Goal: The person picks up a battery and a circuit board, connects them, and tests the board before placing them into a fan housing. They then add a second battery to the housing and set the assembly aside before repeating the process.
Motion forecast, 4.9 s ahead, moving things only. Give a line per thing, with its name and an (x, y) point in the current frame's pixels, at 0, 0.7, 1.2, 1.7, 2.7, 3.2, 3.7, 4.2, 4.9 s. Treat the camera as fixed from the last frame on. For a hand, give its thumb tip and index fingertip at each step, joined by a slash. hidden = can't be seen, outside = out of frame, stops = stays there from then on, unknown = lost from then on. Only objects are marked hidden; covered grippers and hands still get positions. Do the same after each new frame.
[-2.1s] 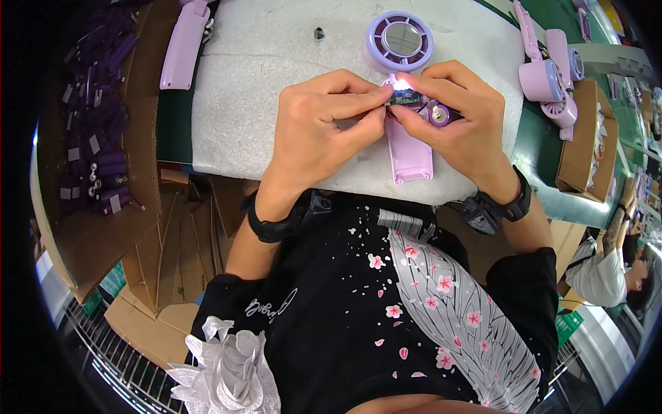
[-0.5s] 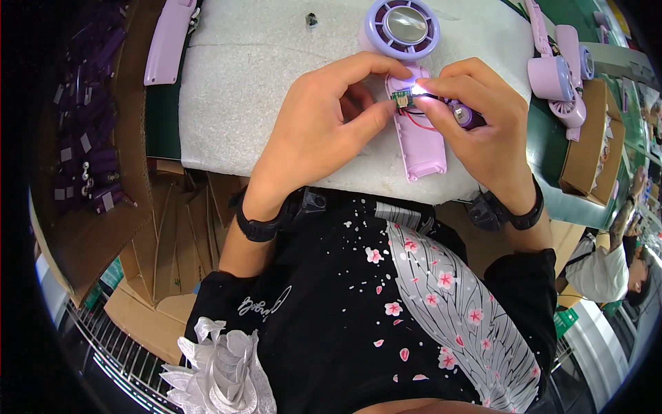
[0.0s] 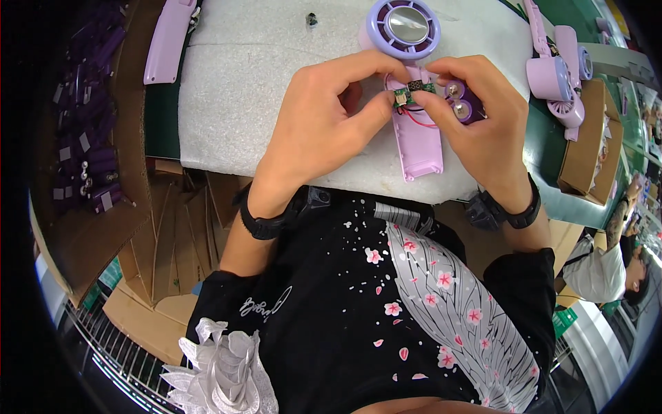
lilac handheld fan housing: (411, 91) (385, 82) (391, 83) (391, 83) (391, 83) (391, 83) (391, 83) (391, 83) (387, 78)
small green circuit board: (414, 93) (382, 87) (386, 85) (385, 93) (355, 78) (353, 82) (382, 74) (395, 77) (405, 80)
purple two-cell battery pack: (463, 103) (456, 115) (442, 112) (437, 111) (427, 98) (445, 103) (445, 103) (444, 152) (419, 144)
white adhesive backing paper: hidden (463, 102) (450, 96) (441, 100) (412, 77) (523, 79) hidden hidden hidden
left hand: (380, 99)/(398, 81) (356, 104)/(392, 79) (367, 100)/(396, 75) (366, 112)/(394, 89) (334, 91)/(357, 63) (336, 91)/(354, 62) (367, 87)/(386, 58) (380, 88)/(399, 59) (391, 89)/(408, 65)
right hand: (421, 94)/(429, 72) (440, 124)/(421, 78) (456, 103)/(458, 83) (443, 123)/(448, 116) (413, 105)/(422, 98) (543, 99)/(545, 87) (442, 104)/(443, 60) (448, 166)/(419, 83) (432, 182)/(418, 95)

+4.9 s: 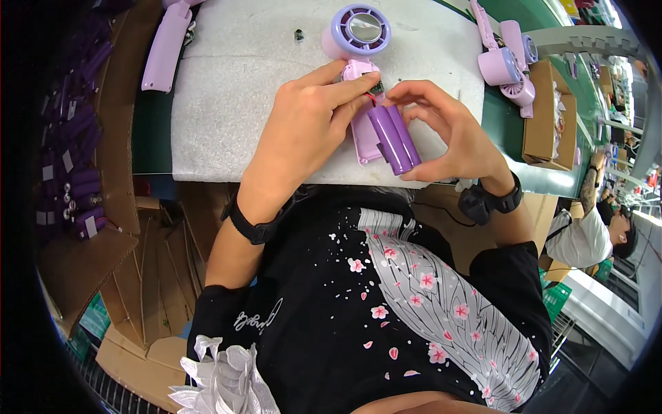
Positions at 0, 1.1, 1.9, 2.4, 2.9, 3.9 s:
lilac handheld fan housing: (363, 83) (362, 86) (362, 81) (363, 80) outside outside
small green circuit board: (373, 89) (376, 93) (368, 100) (370, 107) outside hidden
purple two-cell battery pack: (394, 139) (374, 133) (369, 127) (368, 130) outside outside
lilac handheld fan housing: (491, 46) (491, 46) (491, 46) (491, 46) (491, 46) (402, 79)
left hand: (361, 99)/(375, 76) (353, 104)/(380, 80) (366, 136)/(379, 83) (370, 137)/(381, 88) (354, 117)/(354, 68) (293, 86)/(293, 69)
right hand: (408, 179)/(386, 101) (392, 162)/(403, 132) (380, 158)/(378, 106) (387, 146)/(375, 114) (399, 27)/outside (438, 73)/(431, 31)

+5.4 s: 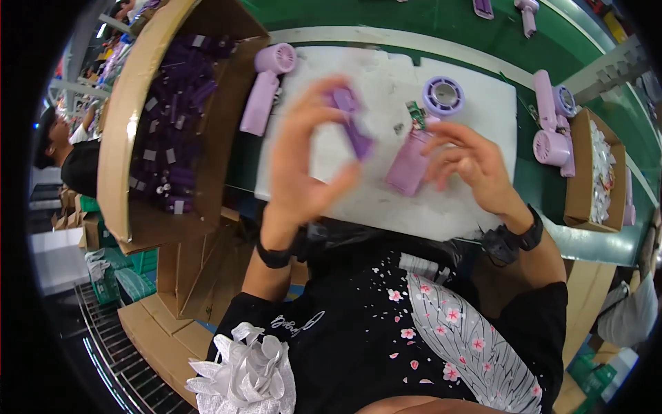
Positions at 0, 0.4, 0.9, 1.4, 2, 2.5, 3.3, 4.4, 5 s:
small green circuit board: (416, 114) (416, 114) (406, 128) (412, 140) (419, 152) (418, 149) (431, 148) (414, 145) (410, 153)
purple two-cell battery pack: (351, 121) (481, 137) (457, 148) (445, 157) (446, 166) (455, 165) (461, 172) (457, 186) (469, 171)
left hand: (354, 155)/(343, 107) (398, 151)/(401, 102) (408, 141)/(408, 105) (407, 149)/(411, 135) (404, 155)/(419, 147) (420, 165)/(426, 145) (411, 168)/(427, 154) (419, 171)/(420, 163) (416, 173)/(418, 161)
right hand: (449, 155)/(433, 129) (444, 138)/(452, 127) (433, 150)/(445, 137) (426, 154)/(431, 141) (434, 162)/(433, 148) (437, 159)/(438, 151) (438, 167)/(442, 159) (432, 181)/(437, 174) (434, 171)/(430, 158)

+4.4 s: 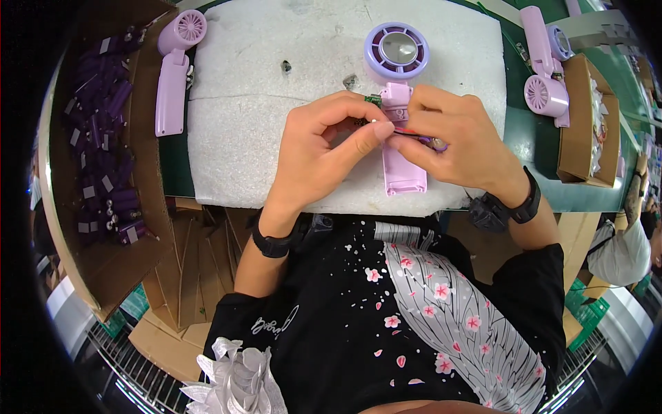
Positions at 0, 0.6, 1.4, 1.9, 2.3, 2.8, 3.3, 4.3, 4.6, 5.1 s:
small green circuit board: (372, 106) (370, 116) (374, 110) (386, 107) (395, 112) (403, 107) (402, 106) (410, 115) stops
purple two-cell battery pack: (434, 143) (449, 125) (448, 128) (449, 139) (442, 136) (445, 126) (448, 122) (464, 126) stops
left hand: (385, 133)/(385, 121) (381, 135)/(382, 118) (376, 135)/(374, 104) (375, 132)/(383, 97) (376, 132)/(384, 98) (381, 121)/(387, 99) (380, 121)/(387, 99) (384, 132)/(402, 93) stops
right hand: (403, 139)/(408, 131) (404, 127)/(397, 113) (408, 129)/(402, 120) (407, 134)/(403, 124) (404, 124)/(396, 97) (406, 120)/(401, 91) (408, 116)/(407, 86) (422, 122)/(422, 99) (416, 119)/(413, 99) (419, 120)/(415, 96)

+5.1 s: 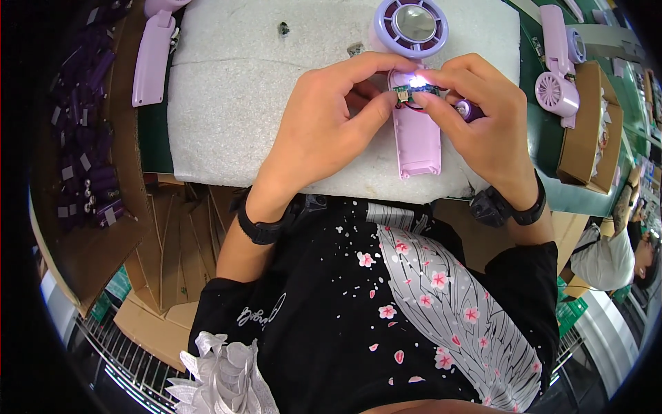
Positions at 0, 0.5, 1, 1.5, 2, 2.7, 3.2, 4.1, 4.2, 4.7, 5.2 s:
lilac handheld fan housing: (413, 87) (410, 85) (394, 81) (381, 69) stops
small green circuit board: (415, 92) (407, 96) (397, 83) (396, 80) (393, 81) (369, 76) (355, 73) (375, 61) (371, 63) (381, 70) (390, 71)
purple two-cell battery pack: (468, 110) (461, 103) (444, 109) (446, 105) (443, 105) (417, 99) (405, 93) (432, 95) (431, 107) (434, 138) (444, 132)
white adhesive backing paper: hidden hidden (465, 111) (462, 104) (459, 103) (434, 94) (420, 86) hidden hidden hidden hidden
left hand: (390, 99)/(410, 68) (382, 93)/(415, 78) (376, 97)/(407, 72) (379, 95)/(408, 70) (378, 94)/(403, 70) (352, 92)/(373, 65) (341, 89)/(360, 61) (356, 77)/(371, 47) (355, 77)/(372, 46) (372, 85)/(387, 53) (380, 87)/(393, 57)
right hand: (424, 99)/(422, 74) (427, 108)/(434, 78) (450, 128)/(447, 99) (467, 124)/(466, 110) (464, 119)/(463, 104) (435, 113)/(444, 105) (422, 102)/(425, 96) (426, 111)/(421, 73) (427, 124)/(419, 88) (447, 186)/(408, 83) (452, 191)/(418, 92)

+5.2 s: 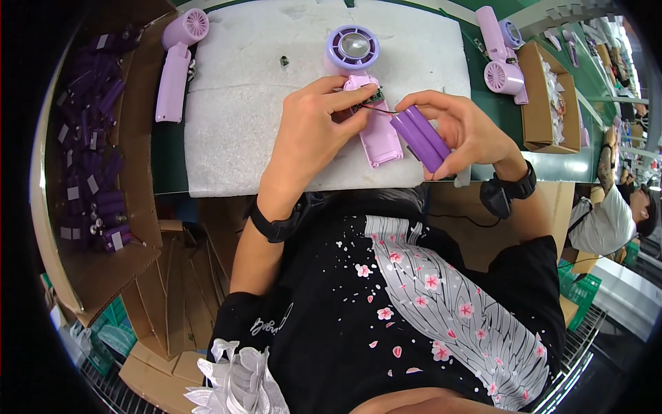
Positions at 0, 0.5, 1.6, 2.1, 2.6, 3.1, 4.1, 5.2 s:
lilac handheld fan housing: (365, 95) (364, 95) (367, 96) (368, 91) (370, 91) (369, 90) (379, 62) hidden
purple two-cell battery pack: (421, 139) (400, 151) (389, 142) (391, 137) (386, 138) (386, 140) (389, 108) hidden
left hand: (363, 112)/(371, 86) (363, 109)/(376, 87) (361, 108)/(380, 86) (365, 111)/(382, 89) (377, 135)/(379, 92) (378, 137)/(377, 93) (371, 138)/(370, 94) (391, 121)/(392, 104)
right hand: (437, 185)/(394, 111) (410, 189)/(389, 120) (400, 169)/(383, 119) (404, 167)/(397, 130) (393, 167)/(395, 130) (379, 118)/(380, 106) (389, 140)/(390, 80) outside

